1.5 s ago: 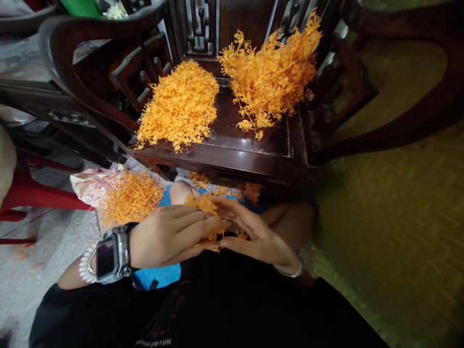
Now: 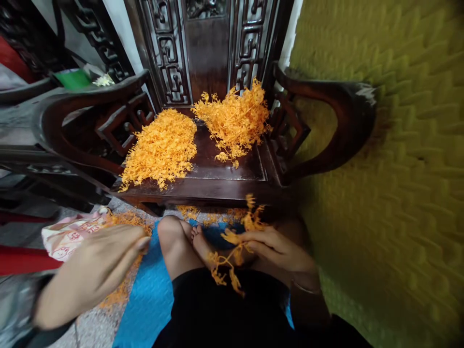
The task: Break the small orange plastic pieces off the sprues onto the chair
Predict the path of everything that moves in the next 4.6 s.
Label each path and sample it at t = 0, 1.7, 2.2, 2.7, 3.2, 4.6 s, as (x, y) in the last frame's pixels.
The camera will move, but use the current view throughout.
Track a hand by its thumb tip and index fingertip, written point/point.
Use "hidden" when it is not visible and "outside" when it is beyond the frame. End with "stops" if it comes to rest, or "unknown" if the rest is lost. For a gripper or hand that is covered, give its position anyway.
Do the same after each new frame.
orange plastic sprue bunch: (236, 246) (256, 241) (241, 237) (232, 235) (220, 258) (224, 204)
right hand: (251, 245)/(240, 249) (262, 238)/(259, 241) (243, 217)/(255, 237) (222, 219)/(231, 232) (217, 255)/(230, 268) (225, 203)/(225, 214)

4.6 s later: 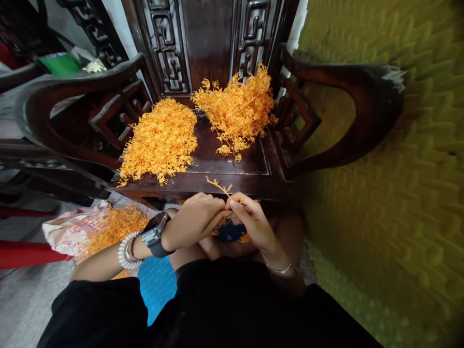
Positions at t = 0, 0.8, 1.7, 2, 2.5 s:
orange plastic sprue bunch: (228, 201) (250, 202) (262, 210) (276, 220) (264, 217)
left hand: (231, 210)/(221, 216) (158, 129)/(149, 124) (220, 209)/(225, 188) (213, 184)/(216, 173) (188, 227)/(187, 226)
right hand: (229, 200)/(228, 211) (272, 184)/(267, 198) (287, 199)/(285, 211) (304, 204)/(301, 215) (284, 201)/(282, 211)

